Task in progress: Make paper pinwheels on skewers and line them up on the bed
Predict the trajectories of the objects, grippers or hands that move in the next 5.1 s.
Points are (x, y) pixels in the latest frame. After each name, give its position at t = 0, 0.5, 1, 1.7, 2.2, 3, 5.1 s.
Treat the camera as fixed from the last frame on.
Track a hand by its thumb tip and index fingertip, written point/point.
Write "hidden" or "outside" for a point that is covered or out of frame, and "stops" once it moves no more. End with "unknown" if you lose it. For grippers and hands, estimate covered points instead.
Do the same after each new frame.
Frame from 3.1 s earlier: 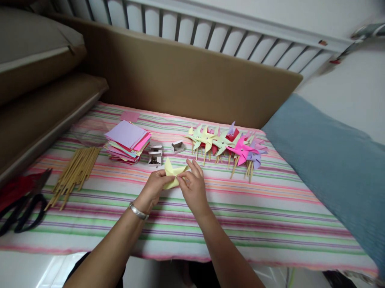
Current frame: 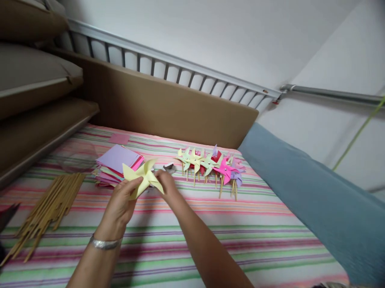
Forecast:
yellow paper pinwheel: (144, 178) (163, 190) (170, 192) (170, 193) (170, 193) (173, 196) (157, 202)
left hand: (145, 177)/(146, 175) (165, 189)/(163, 187) (174, 191)/(173, 187) (175, 193)/(173, 191) (175, 193)/(173, 190) (176, 196)/(175, 192) (157, 207)/(160, 196)

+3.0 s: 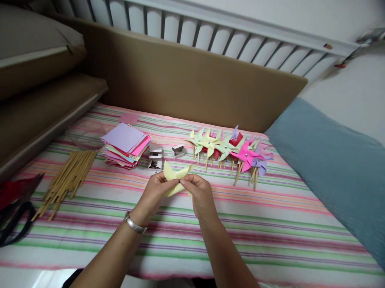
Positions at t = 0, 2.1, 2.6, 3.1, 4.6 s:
yellow paper pinwheel: (177, 179) (143, 190) (136, 188) (111, 168) (187, 189)
wooden skewer: hidden hidden hidden (153, 210) (182, 179)
left hand: (181, 180)/(181, 175) (139, 198)/(149, 183) (127, 193)/(143, 178) (105, 170)/(111, 161) (179, 184)/(183, 184)
right hand: (181, 180)/(183, 180) (99, 180)/(101, 179) unknown

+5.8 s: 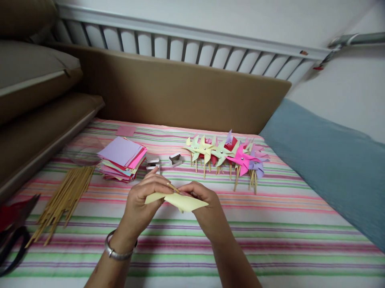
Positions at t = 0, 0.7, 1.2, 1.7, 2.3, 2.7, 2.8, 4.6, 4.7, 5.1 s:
yellow paper pinwheel: (180, 201) (178, 199) (177, 199) (176, 199) (174, 196) (173, 195) (172, 195) (224, 155) stops
wooden skewer: (174, 189) (173, 189) (171, 189) (170, 189) (166, 186) (166, 186) (164, 186) (220, 174) stops
left hand: (170, 194)/(176, 194) (171, 194)/(172, 195) (170, 194)/(171, 196) (169, 194)/(168, 195) (165, 193)/(166, 195) (166, 192)/(163, 192) (166, 191)/(162, 190) (142, 236)/(141, 222) (173, 264)/(172, 244) outside
right hand: (180, 195)/(175, 193) (183, 195)/(175, 191) (183, 196)/(174, 190) (180, 196)/(172, 192) (181, 194)/(172, 190) (180, 194)/(171, 191) (180, 194)/(171, 190) (223, 184)/(224, 182) (213, 195)/(213, 192) (193, 219)/(187, 215)

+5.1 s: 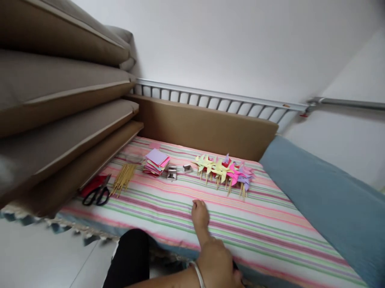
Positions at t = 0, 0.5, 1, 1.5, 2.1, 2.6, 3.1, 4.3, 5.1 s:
lavender paper square: (157, 156) (157, 156) (156, 157) (156, 156) (182, 163) (184, 171) (178, 170) (186, 178) (185, 179)
left hand: (242, 269)/(240, 267) (213, 230)/(221, 232) (168, 196)/(175, 206) (174, 198)/(179, 209) (168, 182)/(176, 182) (181, 173)/(184, 171) (178, 174)/(180, 171) (186, 177)/(187, 178) (186, 180)/(185, 178)

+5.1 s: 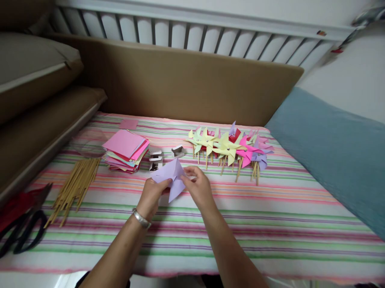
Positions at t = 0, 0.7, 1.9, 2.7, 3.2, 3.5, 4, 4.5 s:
lavender paper square: (172, 178) (178, 180) (167, 177) (170, 182) (170, 183) (170, 180) (175, 186) (184, 177)
left hand: (175, 179)/(173, 173) (179, 181)/(180, 179) (168, 178)/(166, 179) (174, 186)/(174, 183) (176, 187)/(174, 185) (171, 183)/(169, 183) (174, 188)/(174, 186) (182, 182)/(182, 178)
right hand: (182, 176)/(183, 170) (179, 179)/(184, 164) (175, 184)/(170, 184) (176, 183)/(173, 184) (176, 184)/(173, 185) (185, 174)/(186, 171) (173, 188)/(172, 180) (183, 176)/(185, 170)

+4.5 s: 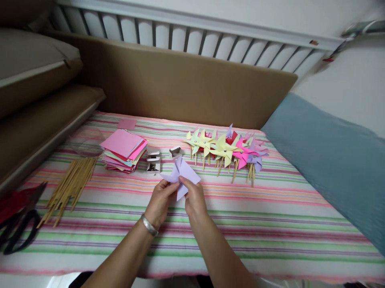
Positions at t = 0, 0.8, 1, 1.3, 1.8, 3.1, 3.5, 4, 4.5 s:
lavender paper square: (181, 178) (158, 172) (159, 174) (160, 176) (160, 175) (167, 181) (168, 182) (169, 182) (177, 195)
left hand: (179, 182)/(179, 178) (157, 173)/(155, 173) (157, 174)/(156, 173) (160, 174)/(159, 174) (159, 175)/(159, 174) (170, 181)/(169, 180) (172, 183)/(172, 182) (173, 185)/(173, 181) (178, 199)/(180, 197)
right hand: (180, 177)/(182, 171) (178, 183)/(178, 171) (177, 187)/(171, 178) (175, 185)/(171, 184) (178, 184)/(174, 182) (173, 186)/(171, 187) (174, 185)/(174, 186) (175, 185)/(175, 181) (182, 195)/(171, 180)

